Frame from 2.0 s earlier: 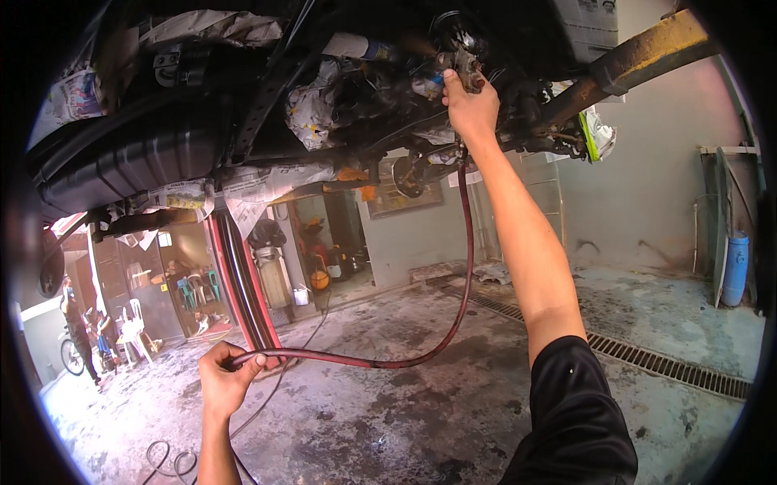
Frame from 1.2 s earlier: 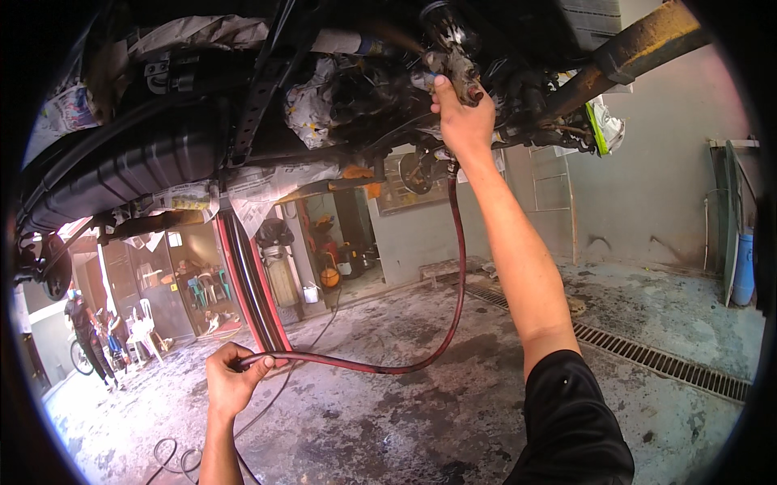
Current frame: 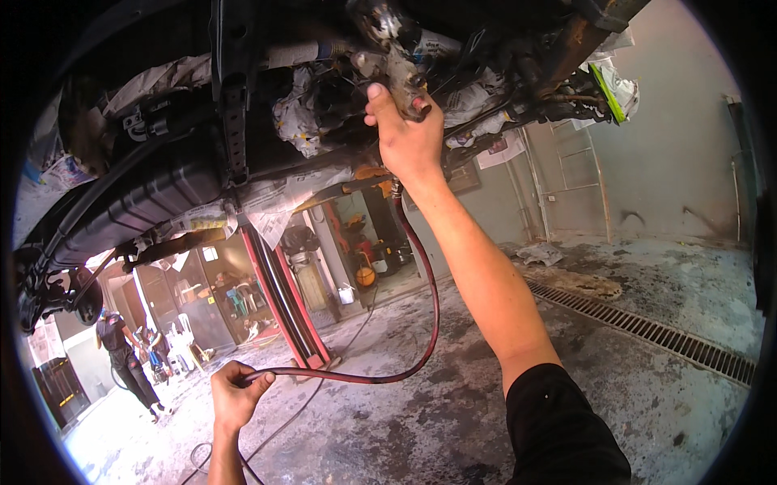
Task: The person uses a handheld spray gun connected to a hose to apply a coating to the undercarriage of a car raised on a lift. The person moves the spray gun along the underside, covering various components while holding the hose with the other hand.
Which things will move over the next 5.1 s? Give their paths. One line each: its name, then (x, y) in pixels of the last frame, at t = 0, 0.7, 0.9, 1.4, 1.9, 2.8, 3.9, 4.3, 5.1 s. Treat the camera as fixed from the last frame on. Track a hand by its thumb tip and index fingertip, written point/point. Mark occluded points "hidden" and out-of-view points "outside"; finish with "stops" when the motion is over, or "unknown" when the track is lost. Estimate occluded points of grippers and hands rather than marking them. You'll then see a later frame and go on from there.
spray gun with black cup: (397, 73) (418, 74) (389, 70) (405, 63) (391, 41) (329, 75) (342, 81) (314, 105) (310, 129)
red air hose: (401, 376) (393, 379) (375, 384) (371, 358) (376, 261) (348, 319) (358, 316) (342, 318) (338, 324)
left hand: (271, 375)/(255, 381) (266, 378)/(252, 384) (262, 378)/(249, 383) (289, 343)/(277, 349) (335, 293)/(325, 301) (323, 324)/(317, 331) (332, 320)/(324, 325) (331, 326)/(323, 331) (344, 325)/(337, 327)
right hand: (370, 85)/(373, 92) (392, 92)/(408, 77) (366, 93)/(378, 80) (383, 84)/(406, 54) (383, 67)/(394, 43) (328, 98)/(349, 84) (338, 106)/(353, 71) (312, 125)/(316, 91) (314, 151)/(317, 114)

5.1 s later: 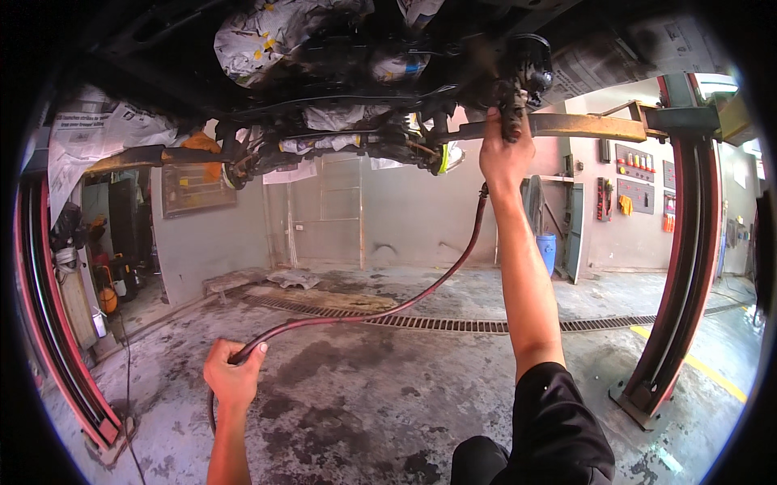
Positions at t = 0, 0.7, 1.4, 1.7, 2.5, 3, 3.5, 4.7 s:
spray gun with black cup: (514, 102) (518, 86) (532, 79) (540, 83) (512, 60) (476, 63) (494, 82) (500, 115)
red air hose: (391, 312) (389, 303) (392, 350) (413, 338) (360, 302) (328, 303) (346, 305) (349, 314)
left hand: (260, 348)/(243, 355) (259, 352)/(243, 361) (274, 377)/(257, 381) (298, 368)/(284, 374) (295, 348)/(282, 354) (272, 351)/(260, 358) (278, 348)/(266, 355) (279, 352)/(266, 357)
right hand: (492, 109)/(514, 97) (495, 93)/(520, 84) (504, 99)/(532, 80) (514, 102)/(543, 84) (488, 83)/(513, 82) (452, 82)/(486, 59) (470, 102)/(496, 80) (471, 130)/(491, 140)

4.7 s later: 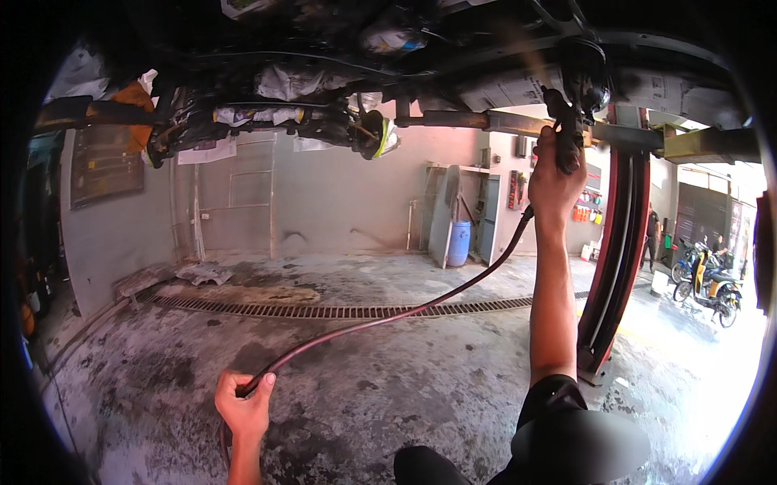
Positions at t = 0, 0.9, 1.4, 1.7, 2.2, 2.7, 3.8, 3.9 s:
spray gun with black cup: (568, 124) (631, 81) (605, 47) (627, 58) (668, 104) (673, 153) (662, 165) (662, 165)
red air hose: (410, 312) (426, 375) (366, 360) (380, 384) (437, 386) (552, 324) (598, 316) (597, 317)
left hand: (269, 376)/(251, 386) (250, 394)/(235, 399) (229, 392)/(216, 400) (248, 416)/(236, 421) (256, 424)/(242, 431) (306, 426)/(288, 437) (347, 470)/outside (346, 473)/outside
right hand: (544, 128)/(545, 139) (605, 89)/(627, 74) (577, 51)/(606, 43) (598, 68)/(626, 58) (642, 110)/(640, 115) (660, 157)/(651, 162) (657, 167)/(643, 169) (656, 168)/(643, 169)

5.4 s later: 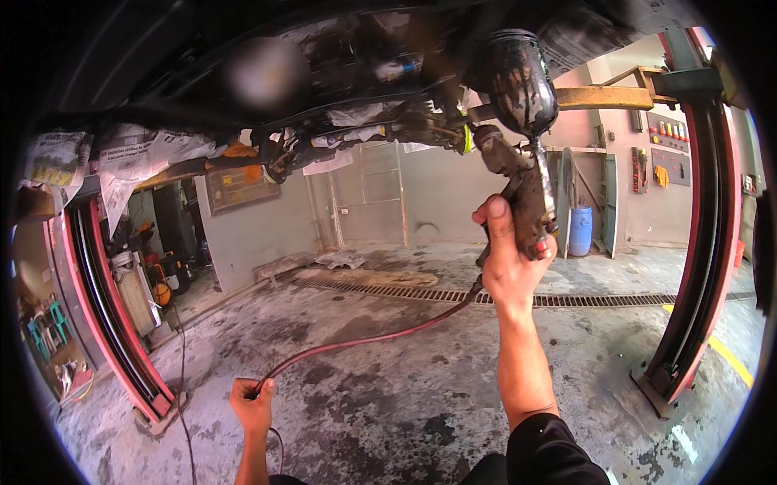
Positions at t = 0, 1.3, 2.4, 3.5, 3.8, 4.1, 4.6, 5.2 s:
spray gun with black cup: (524, 179) (391, 217) (280, 224) (307, 215) (442, 165) (541, 68) outside outside
red air hose: (376, 338) (295, 353) (216, 355) (237, 360) (309, 346) (407, 329) (464, 292) (474, 284)
left hand: (269, 380)/(257, 388) (222, 403)/(213, 413) (177, 422)/(173, 435) (175, 420)/(170, 433) (207, 391)/(202, 398) (239, 359)/(230, 367) (265, 323)/(258, 331) (277, 317)/(271, 326)
right hand: (495, 199)/(490, 197) (353, 250)/(366, 229) (257, 247)/(264, 243) (287, 250)/(293, 227) (412, 197)/(425, 166) (519, 103)/(522, 94) (558, 4)/(557, 16) outside

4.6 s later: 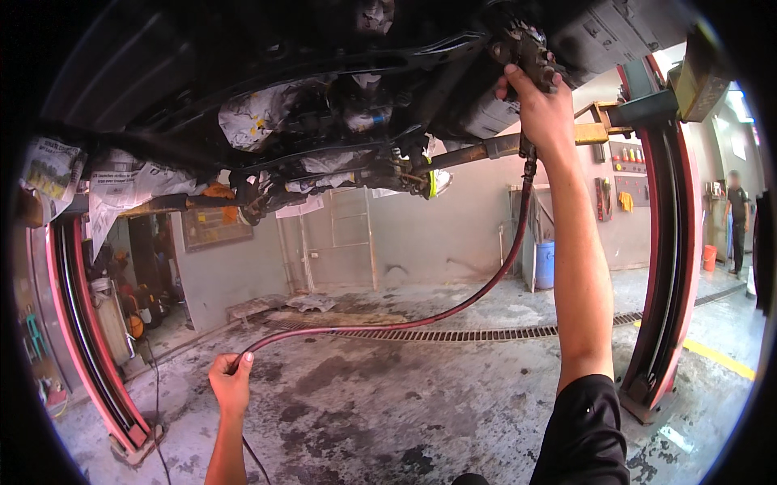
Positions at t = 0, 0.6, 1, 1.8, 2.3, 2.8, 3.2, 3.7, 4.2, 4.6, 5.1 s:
spray gun with black cup: (529, 56) (489, 5) (474, 6) (484, 17) (510, 25) (510, 37) (526, 52) (532, 56) (550, 59) (551, 43) (574, 41)
red air hose: (422, 321) (430, 315) (427, 316) (422, 316) (422, 314) (410, 307) (419, 309) (417, 307) (424, 308) (422, 307) (431, 303)
left hand: (248, 355)/(241, 363) (258, 351)/(252, 359) (259, 349)/(252, 358) (265, 352)/(259, 360) (265, 353)/(259, 362) (266, 355)/(258, 362) (265, 356)/(258, 364) (267, 356)/(260, 364) stops
right hand: (505, 68)/(504, 78) (469, 21)/(480, 36) (458, 22)/(469, 31) (465, 36)/(474, 31) (494, 44)/(502, 34) (488, 52)/(495, 59) (507, 67)/(510, 69) (509, 72)/(507, 77) (526, 73)/(532, 62) (517, 54)/(519, 59) (548, 53)/(553, 49)

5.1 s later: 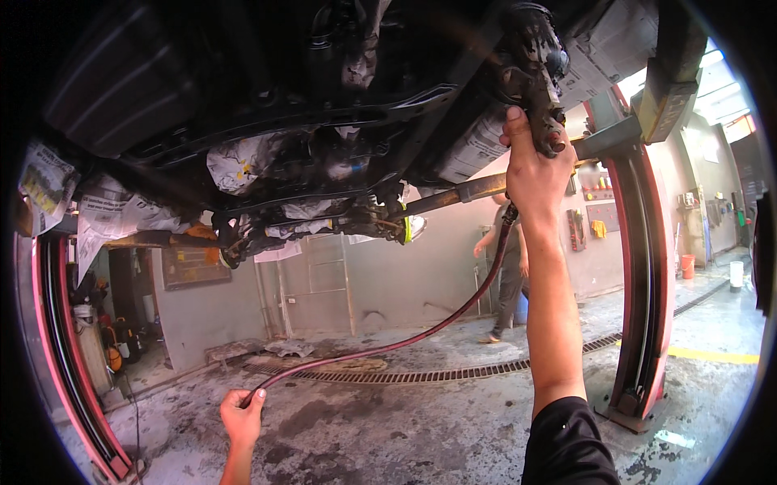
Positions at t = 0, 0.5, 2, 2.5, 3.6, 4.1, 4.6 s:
spray gun with black cup: (534, 95) (530, 90) (536, 97) (503, 114) (481, 117) (467, 110) (491, 127)
red air hose: (413, 338) (404, 339) (414, 331) (420, 360) (415, 363) (413, 364) (401, 347)
right hand: (510, 109)/(516, 104) (501, 106)/(497, 102) (512, 108)/(509, 109) (484, 133)/(491, 122) (465, 135)/(468, 131) (453, 130)/(456, 121) (469, 143)/(467, 136)

